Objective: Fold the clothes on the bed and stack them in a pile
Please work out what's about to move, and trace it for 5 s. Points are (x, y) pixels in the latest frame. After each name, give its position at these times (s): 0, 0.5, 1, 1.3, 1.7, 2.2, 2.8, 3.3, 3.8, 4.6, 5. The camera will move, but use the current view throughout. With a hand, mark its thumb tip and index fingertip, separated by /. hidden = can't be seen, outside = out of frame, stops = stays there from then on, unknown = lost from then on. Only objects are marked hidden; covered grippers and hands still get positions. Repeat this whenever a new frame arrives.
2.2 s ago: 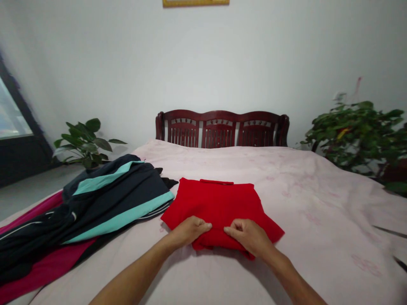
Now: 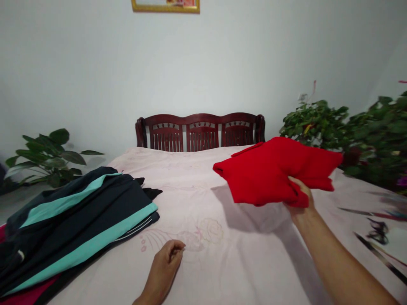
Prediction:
navy jacket with turquoise panels: (70, 225) (70, 225) (70, 225) (70, 225) (48, 243) (102, 245) (190, 224) (189, 228) (191, 233) (210, 236) (207, 248)
left hand: (182, 250)/(184, 249) (180, 256)/(187, 254) (179, 255)/(186, 248) (142, 248)/(148, 229) (9, 281)/(22, 240) (114, 205)/(118, 201) (112, 245)/(130, 226) (95, 222)/(113, 209) (101, 220)/(105, 219) (167, 227)/(179, 211) (155, 235)/(155, 242)

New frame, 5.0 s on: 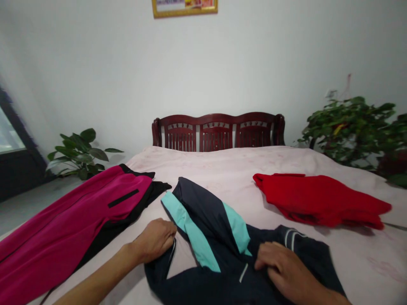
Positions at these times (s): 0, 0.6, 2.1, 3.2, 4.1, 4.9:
navy jacket with turquoise panels: (226, 250) (231, 244) (215, 239) (206, 231) (209, 228) (213, 243)
left hand: (174, 230)/(174, 237) (191, 211)/(192, 193) unknown
right hand: (267, 257)/(253, 257) (226, 264)/(213, 259) (278, 230)/(286, 221) (239, 298)/(219, 277) (265, 273)/(247, 264) (258, 235)/(258, 220)

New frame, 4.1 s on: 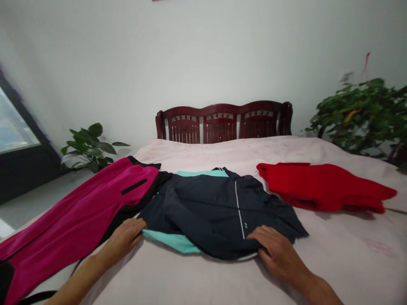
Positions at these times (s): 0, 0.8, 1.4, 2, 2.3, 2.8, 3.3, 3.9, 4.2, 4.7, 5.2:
navy jacket with turquoise panels: (213, 212) (217, 225) (217, 227) (217, 229) (217, 228) (218, 220) (217, 220) (218, 213) stops
left hand: (142, 234)/(145, 237) (165, 228)/(168, 216) (168, 230)/(169, 216) (169, 233)/(168, 217) (168, 232)/(168, 217) (135, 253)/(149, 238) (133, 244)/(136, 243) (160, 219)/(166, 215) (217, 260)/(224, 237) (210, 213)/(212, 217) (166, 198)/(165, 196)
right hand: (264, 249)/(248, 242) (259, 219)/(260, 206) (262, 221)/(261, 209) (267, 247)/(259, 238) (254, 290)/(239, 268) (250, 220)/(252, 229) (250, 230)/(247, 227) (254, 212)/(258, 215) (256, 210)/(258, 215) (260, 213)/(257, 208) (254, 231)/(246, 223)

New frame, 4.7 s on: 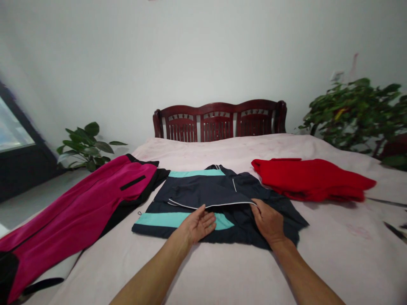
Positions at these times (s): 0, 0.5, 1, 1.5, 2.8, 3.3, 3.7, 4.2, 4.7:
navy jacket with turquoise panels: (215, 205) (216, 205) (216, 206) (216, 206) (212, 215) (213, 217) (213, 217) (213, 215) (214, 211)
left hand: (207, 205)/(209, 209) (164, 193)/(164, 190) (139, 216)/(135, 207) (143, 216)/(141, 208) (145, 224)/(140, 224) (197, 216)/(198, 204) (179, 208)/(178, 197) (175, 187)/(178, 182) (175, 183)/(184, 173)
right hand: (253, 203)/(251, 200) (247, 221)/(240, 214) (271, 230)/(253, 219) (267, 220)/(259, 216) (262, 240)/(252, 239) (207, 234)/(204, 214) (243, 209)/(241, 209) (237, 179)/(240, 177) (243, 197)/(238, 199)

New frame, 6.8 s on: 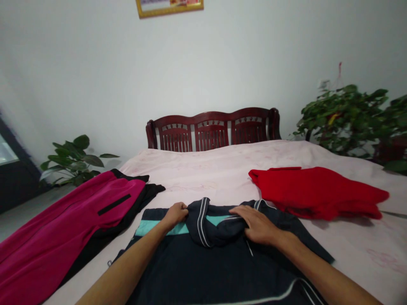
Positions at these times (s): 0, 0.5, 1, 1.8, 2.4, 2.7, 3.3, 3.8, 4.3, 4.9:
left hand: (189, 213)/(188, 211) (163, 206)/(169, 211) (155, 274)/(160, 266) (144, 204)/(143, 201) (147, 217)/(144, 219) (146, 217)/(143, 216) (201, 234)/(206, 224) (223, 257)/(227, 235) (180, 228)/(188, 225) (170, 229)/(168, 215)
right hand: (251, 229)/(230, 213) (257, 224)/(244, 214) (250, 216)/(248, 217) (240, 206)/(241, 207) (236, 217)/(230, 209) (231, 225)/(221, 225) (262, 210)/(248, 201) (252, 208)/(247, 204) (218, 224)/(218, 212) (201, 239)/(202, 222)

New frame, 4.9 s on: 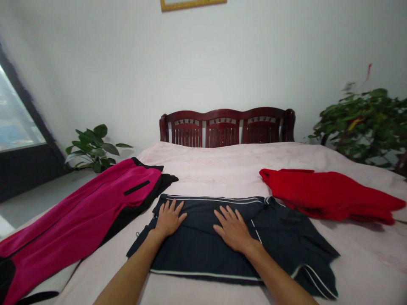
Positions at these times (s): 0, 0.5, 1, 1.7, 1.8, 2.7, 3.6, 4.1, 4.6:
navy jacket with turquoise panels: (226, 239) (223, 237) (203, 236) (200, 236) (200, 236) (203, 238) (215, 239) stops
left hand: (185, 214)/(183, 202) (163, 206)/(154, 204) (145, 208)/(139, 210) (219, 222)/(219, 209) (224, 222)/(223, 209) (220, 231)/(219, 215) (230, 232)/(228, 215) (189, 210)/(188, 199) (152, 212)/(155, 207)
right hand: (214, 224)/(214, 210) (234, 222)/(236, 210) (219, 224)/(220, 212) (250, 203)/(241, 198) (249, 203)/(241, 201) (236, 208)/(235, 199) (273, 206)/(272, 204) (212, 218)/(214, 207) (213, 221)/(215, 209)

